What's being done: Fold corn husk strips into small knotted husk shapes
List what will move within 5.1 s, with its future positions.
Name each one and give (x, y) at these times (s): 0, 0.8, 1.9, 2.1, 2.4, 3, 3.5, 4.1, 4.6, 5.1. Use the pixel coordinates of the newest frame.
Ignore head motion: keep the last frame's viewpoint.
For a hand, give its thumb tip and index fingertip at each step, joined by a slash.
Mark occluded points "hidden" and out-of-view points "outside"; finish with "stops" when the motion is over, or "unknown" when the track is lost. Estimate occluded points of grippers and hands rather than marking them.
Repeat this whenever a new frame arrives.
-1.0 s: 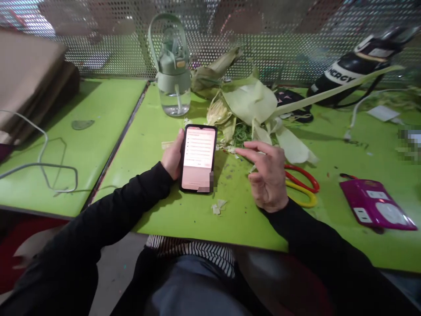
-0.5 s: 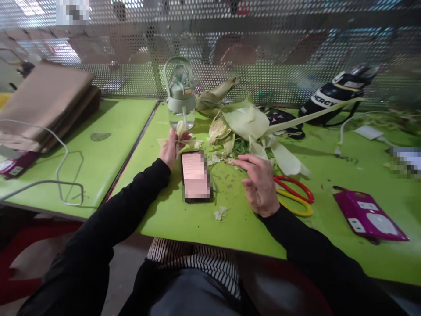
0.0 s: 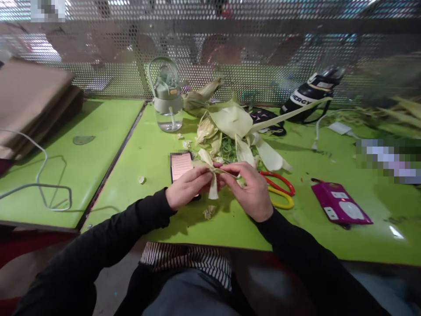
knotted corn husk strip: (213, 170) (214, 181) (215, 189) (217, 188) (222, 193) (222, 191) (220, 187) (214, 180) (213, 181) (221, 199)
left hand: (222, 176)/(225, 170) (222, 180)/(222, 198) (223, 188)/(220, 189) (220, 186)/(219, 186) (226, 196)/(222, 194) (227, 195)/(226, 188) (218, 188)/(222, 182) (216, 182)/(216, 174) (218, 182)/(215, 176) (228, 201)/(227, 198)
right hand: (222, 174)/(221, 171) (224, 183)/(223, 186) (227, 181)/(243, 181) (225, 180)/(228, 179) (220, 181)/(226, 188) (226, 175)/(225, 175) (221, 196)/(212, 194) (220, 188)/(224, 178) (220, 186)/(220, 190) (222, 180)/(218, 174)

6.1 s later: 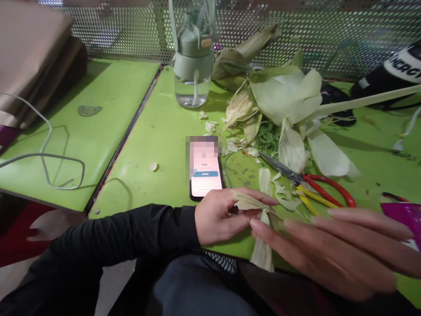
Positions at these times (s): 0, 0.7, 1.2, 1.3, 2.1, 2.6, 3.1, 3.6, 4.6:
knotted corn husk strip: (264, 211) (267, 215) (260, 202) (258, 194) (261, 208) (258, 197) (258, 198) (255, 204) (254, 195)
left hand: (265, 215)/(276, 208) (261, 214)/(278, 212) (268, 210)/(268, 199) (267, 203)/(263, 191) (273, 222)/(270, 209) (267, 206)/(259, 193) (271, 214)/(252, 197) (282, 220)/(251, 204) (268, 211)/(257, 192)
right hand: (261, 216)/(256, 232) (276, 233)/(256, 235) unknown

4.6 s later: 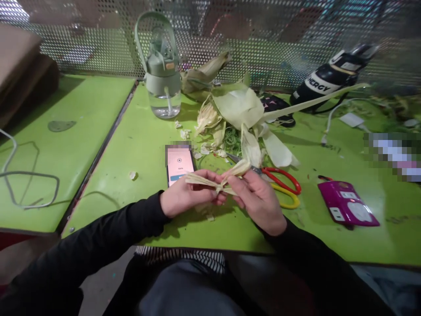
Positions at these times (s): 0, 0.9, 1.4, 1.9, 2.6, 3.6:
knotted corn husk strip: (219, 188) (228, 181) (244, 195) (243, 209) (249, 222) (241, 199)
left hand: (227, 198)/(221, 185) (233, 183)/(230, 179) (255, 201)/(249, 196) (210, 196)/(213, 176) (266, 240)/(249, 216) (238, 214)/(242, 210)
right hand: (227, 176)/(220, 179) (228, 204)/(224, 205) (243, 204)/(239, 194) (246, 226)/(247, 229) (258, 221)/(255, 213) (240, 193)/(236, 188)

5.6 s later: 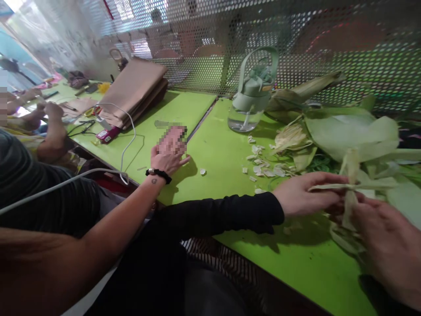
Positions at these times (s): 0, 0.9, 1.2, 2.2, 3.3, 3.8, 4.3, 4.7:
knotted corn husk strip: (351, 188) (360, 209) (358, 211) (341, 208) (326, 208) (315, 198) (324, 207) (324, 205)
left hand: (341, 197)/(354, 189) (352, 212)/(355, 214) (354, 210)/(361, 212) (341, 213)/(339, 205) (329, 217)/(327, 212) (309, 200)/(314, 198) (322, 218)/(313, 215) (319, 207)/(312, 209)
right hand: (345, 197)/(339, 206) (357, 220)/(344, 235) (337, 220)/(342, 241) (335, 222)/(331, 218) (327, 212)/(332, 217) (321, 214)/(322, 213) (325, 210)/(329, 208) (327, 210)/(337, 212)

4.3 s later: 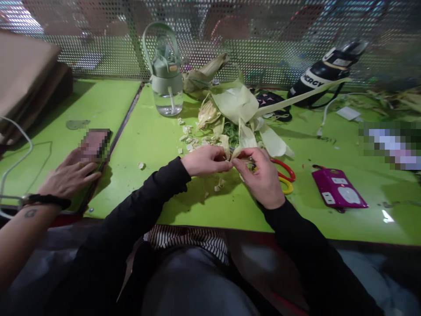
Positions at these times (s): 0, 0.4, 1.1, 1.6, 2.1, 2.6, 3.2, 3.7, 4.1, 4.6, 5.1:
left hand: (231, 166)/(225, 166) (229, 159)/(225, 163) (228, 154)/(228, 156) (227, 156)/(225, 160) (229, 163)/(226, 161) (232, 164)/(228, 154) (228, 165)/(231, 156) (233, 162)/(230, 152) (235, 156)/(228, 157) (230, 163)/(231, 156) (233, 163)/(232, 160)
right hand: (231, 160)/(233, 158) (232, 160)/(237, 159) (236, 159)/(239, 154) (237, 167)/(231, 160) (234, 162)/(230, 159) (233, 160)/(234, 158) (230, 159)/(236, 157) (231, 159)/(235, 159) (232, 160)/(236, 158) (234, 160)/(234, 161) (235, 160)/(234, 159)

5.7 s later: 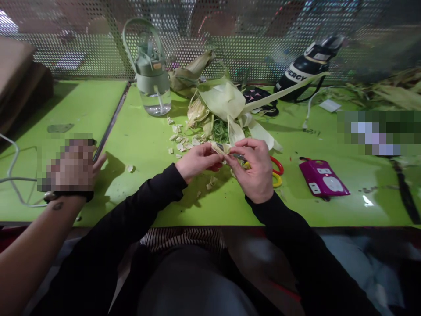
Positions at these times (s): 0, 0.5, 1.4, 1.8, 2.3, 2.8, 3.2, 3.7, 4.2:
right hand: (226, 155)/(225, 152) (222, 161)/(217, 157) (227, 160)/(224, 160) (226, 160)/(225, 162) (225, 161)/(224, 159) (229, 159)/(229, 159) (232, 159)/(232, 160) (231, 155)/(228, 154) (232, 155)/(236, 154)

